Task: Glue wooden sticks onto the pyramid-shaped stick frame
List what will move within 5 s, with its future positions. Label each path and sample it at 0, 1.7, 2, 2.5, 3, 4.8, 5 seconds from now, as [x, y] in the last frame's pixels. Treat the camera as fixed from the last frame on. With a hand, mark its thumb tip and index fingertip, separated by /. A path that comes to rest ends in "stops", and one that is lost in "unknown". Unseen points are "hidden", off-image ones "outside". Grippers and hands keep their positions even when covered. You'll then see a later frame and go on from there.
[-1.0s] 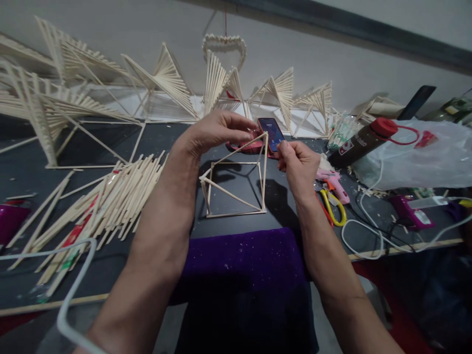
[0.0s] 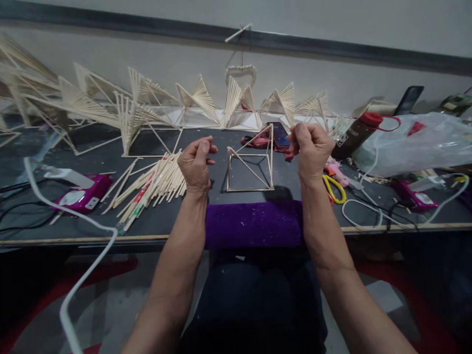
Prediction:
left hand: [210, 140]/[211, 139] [232, 149]/[230, 144] [232, 149]/[232, 145] unknown
right hand: [301, 122]/[292, 134] [244, 165]/[242, 166] [243, 165]/[242, 167] [243, 166]/[242, 166] [278, 117]/[276, 117] [273, 118]/[273, 126] unknown

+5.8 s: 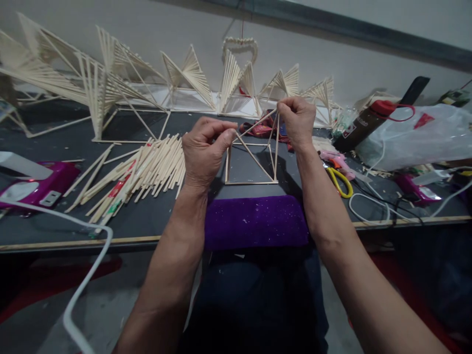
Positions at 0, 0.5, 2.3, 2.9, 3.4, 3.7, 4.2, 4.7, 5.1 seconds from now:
left hand: [233, 131]/[236, 129] [232, 130]/[235, 128] [232, 131]/[235, 128] [231, 130]/[234, 126] [227, 126]/[229, 122] [221, 124]/[225, 123] [220, 126]/[225, 128] [218, 126]/[224, 129] [213, 124]/[220, 132]

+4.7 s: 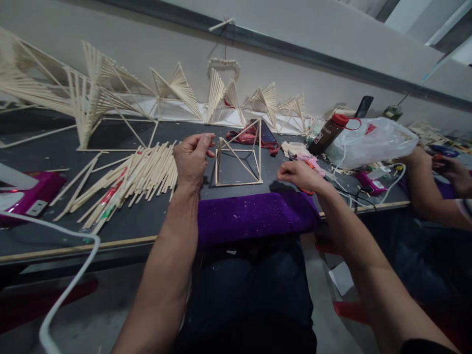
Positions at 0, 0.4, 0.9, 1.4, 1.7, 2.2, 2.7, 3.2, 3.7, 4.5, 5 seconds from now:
left hand: [208, 136]/[214, 138] [204, 134]/[210, 141] [245, 197]/[268, 187] unknown
right hand: [280, 178]/[280, 180] [405, 263]/[388, 262] outside/[261, 345] [283, 234]/[282, 236] [280, 164]/[279, 170] [264, 181]/[262, 179] [262, 184]/[261, 181] [262, 184]/[261, 181] [261, 185]/[262, 183] [262, 185]/[262, 180] [263, 155]/[261, 155]

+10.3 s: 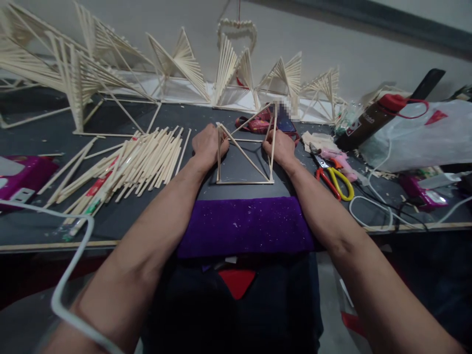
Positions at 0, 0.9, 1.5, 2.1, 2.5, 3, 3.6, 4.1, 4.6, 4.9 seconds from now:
thin wooden stick: hidden hidden hidden [269, 195] [266, 202] [263, 227] [266, 222] [265, 227] [262, 231] [264, 224]
left hand: [226, 141]/[225, 141] [181, 142]/[186, 138] [184, 151]/[179, 147] [278, 193]/[282, 193] [273, 196]/[267, 199] [267, 200]/[259, 206] [269, 202]/[263, 206] [269, 209]/[263, 215] [264, 212]/[261, 219] [269, 205]/[262, 210]
right hand: [266, 143]/[267, 142] [264, 149]/[266, 147] [266, 149]/[265, 145] [306, 137]/[293, 126] [274, 171]/[260, 159] [259, 169]/[245, 177] [259, 172]/[249, 182] [258, 174]/[251, 191] [256, 176]/[247, 192] [258, 171]/[239, 179]

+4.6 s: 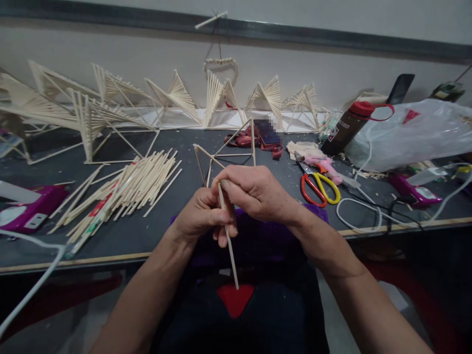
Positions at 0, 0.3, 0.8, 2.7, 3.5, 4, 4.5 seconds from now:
thin wooden stick: [229, 235] [231, 229] [238, 226] [128, 166] [142, 125] [166, 94] [198, 120]
left hand: [231, 218]/[234, 225] [234, 211]/[234, 217] [238, 214]/[239, 216] unknown
right hand: [220, 186]/[216, 200] [221, 182]/[208, 190] [227, 184]/[218, 194] [236, 196]/[234, 198] [246, 158]/[259, 176] [255, 159]/[253, 156] [261, 173]/[263, 170]

